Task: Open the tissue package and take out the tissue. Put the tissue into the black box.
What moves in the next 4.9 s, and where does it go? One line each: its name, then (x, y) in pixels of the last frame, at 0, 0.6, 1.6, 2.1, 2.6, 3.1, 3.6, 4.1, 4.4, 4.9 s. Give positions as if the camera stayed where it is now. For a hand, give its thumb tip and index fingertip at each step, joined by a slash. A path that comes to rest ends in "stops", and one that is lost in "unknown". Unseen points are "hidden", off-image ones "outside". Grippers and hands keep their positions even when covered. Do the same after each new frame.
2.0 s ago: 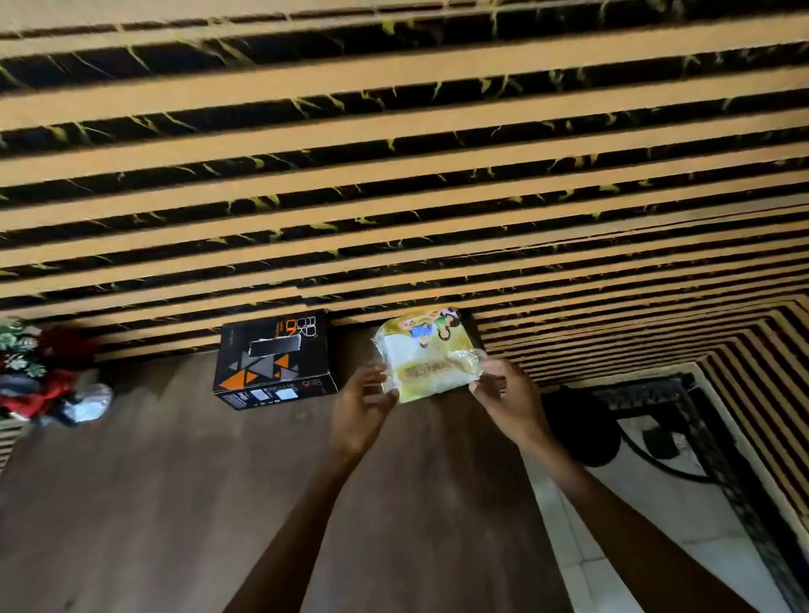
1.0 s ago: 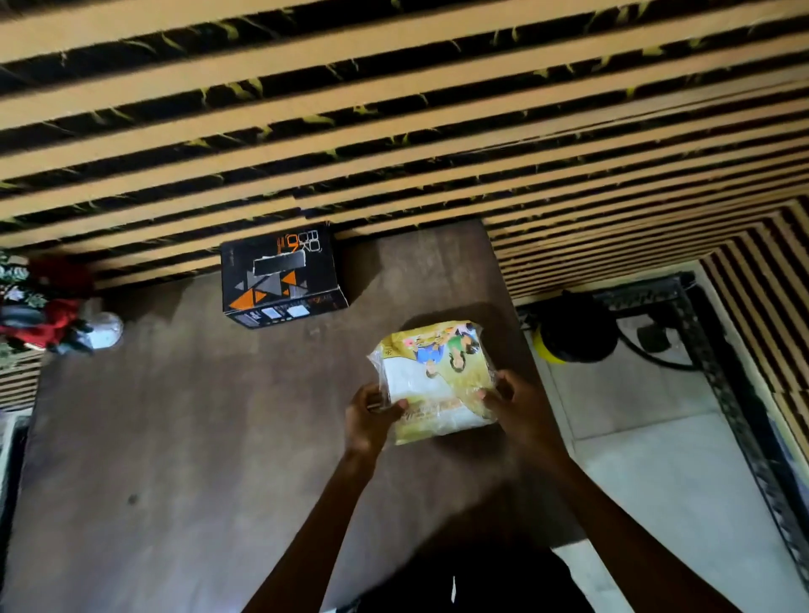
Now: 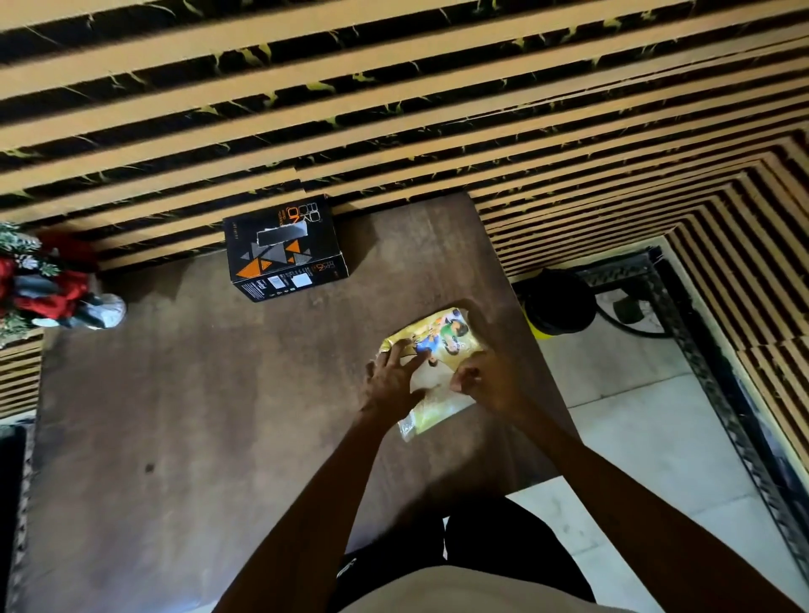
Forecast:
yellow and clear plastic tissue wrapper: (432, 368) (444, 369) (461, 369) (442, 361) (436, 364) (436, 339) (462, 336) (455, 315) (465, 326) (449, 318)
stack of white tissues: (434, 378) (438, 368) (437, 367) (426, 367) (435, 373) (559, 319) (481, 428) (479, 425) (478, 425) (488, 429)
left hand: (426, 393)/(427, 350) (451, 425)/(447, 422) (485, 417)/(483, 390) (407, 368)/(405, 357) (382, 347)/(383, 351) (378, 354)/(377, 352) (407, 350)/(403, 354) (417, 361)/(410, 351) (413, 366)/(407, 352) (362, 333)/(363, 324)
right hand: (454, 388)/(454, 389) (490, 419)/(484, 421) (484, 380)/(486, 377) (454, 358)/(447, 361) (495, 367)/(488, 357) (583, 342)/(573, 322) (519, 427)/(515, 413) (524, 413)/(526, 394) (521, 403)/(529, 391) (466, 335)/(463, 332)

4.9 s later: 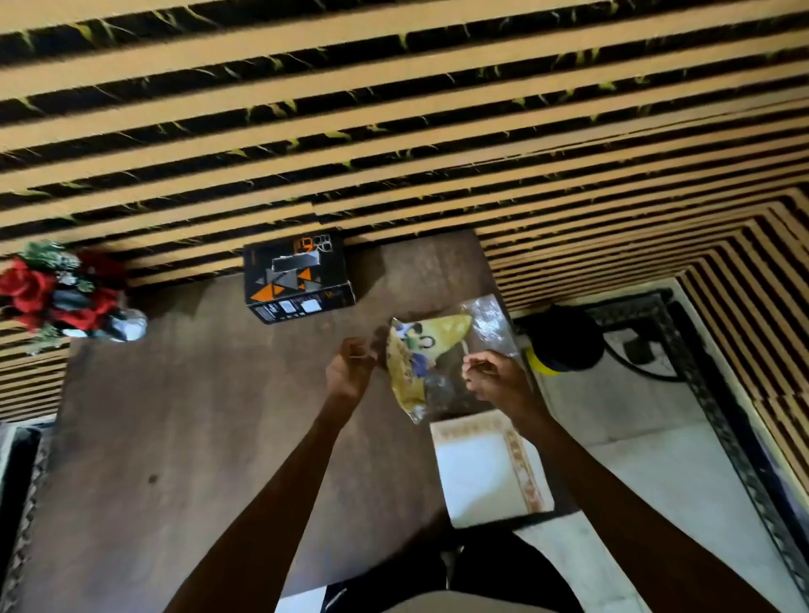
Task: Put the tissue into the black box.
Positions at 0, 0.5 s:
left hand: (365, 361)/(367, 353) (263, 290)/(249, 283)
right hand: (464, 370)/(462, 366) (327, 281)/(355, 268)

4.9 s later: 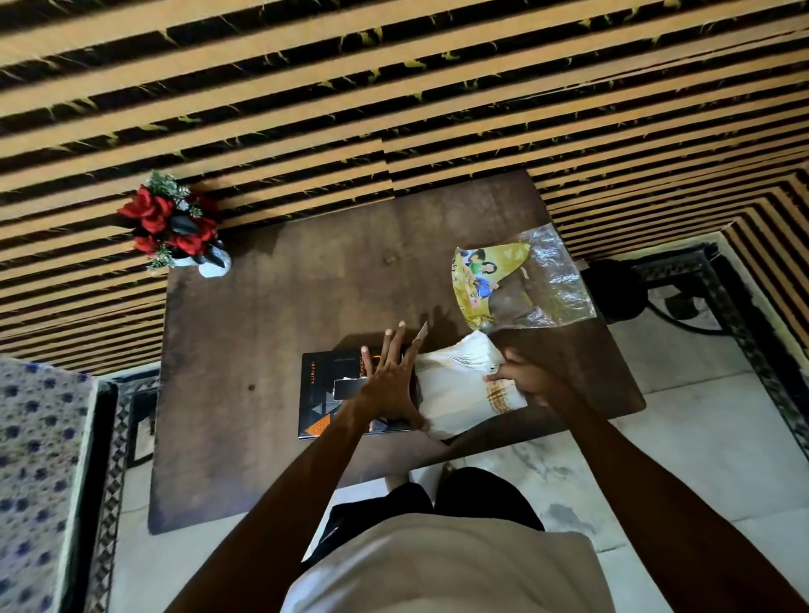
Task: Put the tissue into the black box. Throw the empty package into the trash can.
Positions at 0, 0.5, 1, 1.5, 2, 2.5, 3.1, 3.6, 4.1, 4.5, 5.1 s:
stack of white tissues: (468, 384) (458, 380) (441, 385) (420, 386) (356, 388) hidden hidden hidden hidden hidden hidden
black box with orange triangles: (358, 392) (357, 390) (358, 390) (358, 392) (358, 392) (359, 393) (372, 388) (354, 384) (339, 237) (334, 217) (334, 219)
left hand: (436, 429)/(422, 331) (423, 412)/(421, 338) (411, 405)/(398, 337) (374, 425)/(354, 343) (342, 435)/(327, 346) (426, 425)/(424, 347) (358, 383)/(315, 341) (316, 373)/(313, 379) (311, 234)/(295, 231) (304, 203)/(293, 201) (423, 246)/(404, 228)
right hand: (483, 374)/(495, 350) (484, 380)/(481, 362) (442, 373)/(442, 379) (410, 386)/(405, 380) (394, 388)/(385, 387) (450, 395)/(455, 394) (410, 383)/(417, 383) (382, 364)/(401, 360) (360, 220)/(378, 226) (350, 198)/(368, 202) (469, 267)/(486, 255)

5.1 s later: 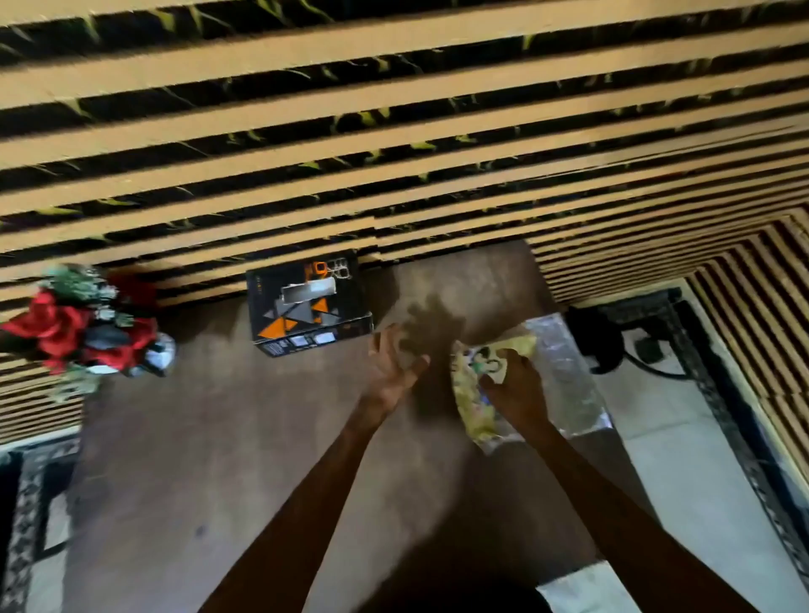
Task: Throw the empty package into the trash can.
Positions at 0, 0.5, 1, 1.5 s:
yellow and clear plastic tissue wrapper: (531, 382) (546, 389) (629, 368) (664, 340)
left hand: (424, 358)/(399, 330) (573, 414)/(535, 380) (668, 381)/(647, 359) (695, 341)/(674, 326)
right hand: (477, 380)/(494, 361) (566, 389)/(565, 360) (694, 384)/(671, 379) (717, 337)/(711, 333)

